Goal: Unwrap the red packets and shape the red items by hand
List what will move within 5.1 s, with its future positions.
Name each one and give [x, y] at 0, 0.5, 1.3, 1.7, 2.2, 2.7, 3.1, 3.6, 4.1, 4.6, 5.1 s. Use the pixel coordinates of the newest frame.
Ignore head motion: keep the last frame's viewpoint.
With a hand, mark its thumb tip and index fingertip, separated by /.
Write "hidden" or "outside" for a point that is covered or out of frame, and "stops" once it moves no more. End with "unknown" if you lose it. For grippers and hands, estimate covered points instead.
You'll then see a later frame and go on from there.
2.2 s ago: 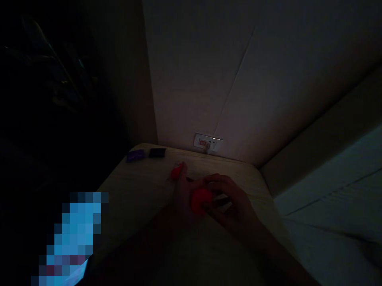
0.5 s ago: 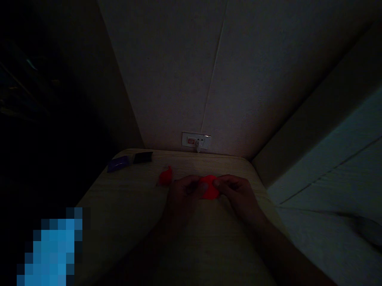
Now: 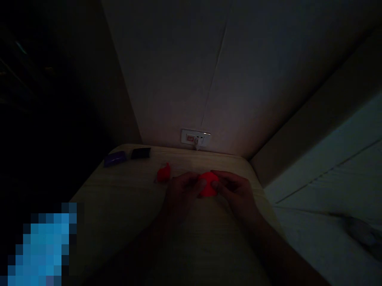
flattened red clay disc: [208, 184] [208, 185] [207, 185] [208, 186] [207, 191] [210, 193] stops
left hand: [209, 179]/[207, 181] [209, 179]/[209, 182] [207, 177]/[207, 184] [208, 180]/[209, 183] [206, 182]/[207, 187] [208, 182]/[210, 184] [210, 186]/[211, 186] stops
right hand: [211, 183]/[210, 174] [212, 183]/[211, 174] [208, 183]/[209, 189] [212, 180]/[211, 181] [209, 183]/[210, 184] [210, 183]/[210, 183] [211, 183]/[212, 185] stops

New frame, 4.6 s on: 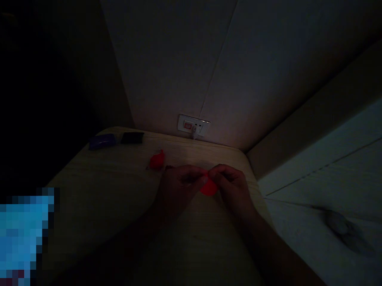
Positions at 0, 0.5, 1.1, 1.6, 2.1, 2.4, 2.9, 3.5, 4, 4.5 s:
flattened red clay disc: [208, 184] [207, 183] [203, 175] [206, 176] [206, 181] [205, 182] [205, 183] [203, 182] stops
left hand: [208, 178]/[207, 173] [207, 176]/[205, 170] [200, 165]/[198, 163] [208, 170]/[206, 173] [206, 172]/[208, 175] [206, 174]/[208, 178] [206, 174]/[207, 177] [205, 173]/[206, 179] [205, 173]/[206, 176] [204, 172]/[206, 174]
right hand: [209, 172]/[210, 176] [211, 171]/[210, 175] [207, 171]/[208, 164] [208, 175]/[210, 159] [206, 179]/[206, 164] [204, 182]/[204, 167] stops

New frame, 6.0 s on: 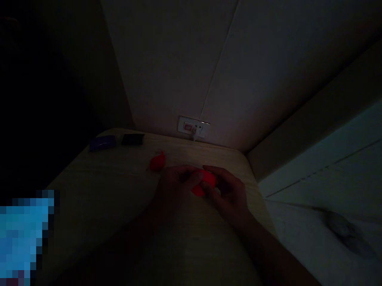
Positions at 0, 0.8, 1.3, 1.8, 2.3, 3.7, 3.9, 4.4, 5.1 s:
left hand: [204, 173]/[204, 174] [202, 169]/[201, 170] [203, 171]/[203, 172] [203, 172]/[203, 173] [201, 172]/[202, 173] [201, 170]/[198, 171] [200, 168]/[197, 169] [200, 169]/[200, 172] [200, 170]/[200, 173]
right hand: [202, 184]/[202, 170] [201, 183]/[204, 163] [203, 184]/[203, 164] [203, 183]/[202, 164] [201, 184]/[200, 167] [203, 181]/[203, 164] [201, 183]/[202, 163] [201, 184]/[200, 168] [200, 183]/[199, 167]

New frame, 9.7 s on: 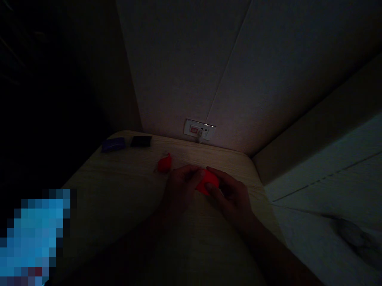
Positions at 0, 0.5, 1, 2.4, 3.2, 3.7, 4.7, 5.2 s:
flattened red clay disc: [207, 182] [207, 179] [208, 170] [210, 183] [210, 187] [210, 190] [211, 188] [215, 186]
left hand: [206, 171]/[207, 173] [206, 171]/[206, 171] [204, 166]/[199, 166] [206, 172]/[205, 181] [209, 175]/[208, 180] [209, 176]/[210, 180] [210, 175]/[211, 176] [215, 182]/[213, 186]
right hand: [207, 185]/[205, 170] [212, 181]/[210, 167] [219, 173]/[215, 167] [209, 185]/[211, 180] [212, 177]/[211, 175] [210, 182]/[208, 178] [211, 181]/[209, 173] [216, 177]/[215, 174]

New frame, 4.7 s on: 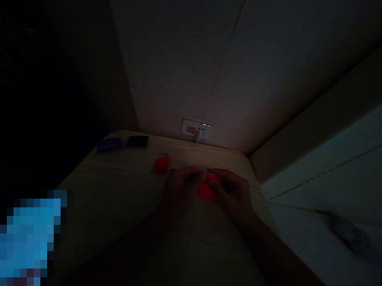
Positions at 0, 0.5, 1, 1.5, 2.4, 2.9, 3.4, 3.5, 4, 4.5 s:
left hand: [207, 174]/[208, 176] [212, 181]/[210, 185] [212, 183]/[212, 186] [210, 181]/[211, 183] [207, 175]/[208, 172] [207, 176]/[208, 177] [208, 178]/[207, 179] stops
right hand: [208, 181]/[207, 173] [213, 176]/[212, 173] [211, 180]/[210, 179] [210, 181]/[209, 177] [211, 179]/[210, 169] [208, 181]/[208, 177] [211, 179]/[210, 182] [211, 179]/[211, 182] [210, 177]/[208, 176] [212, 178]/[212, 179]

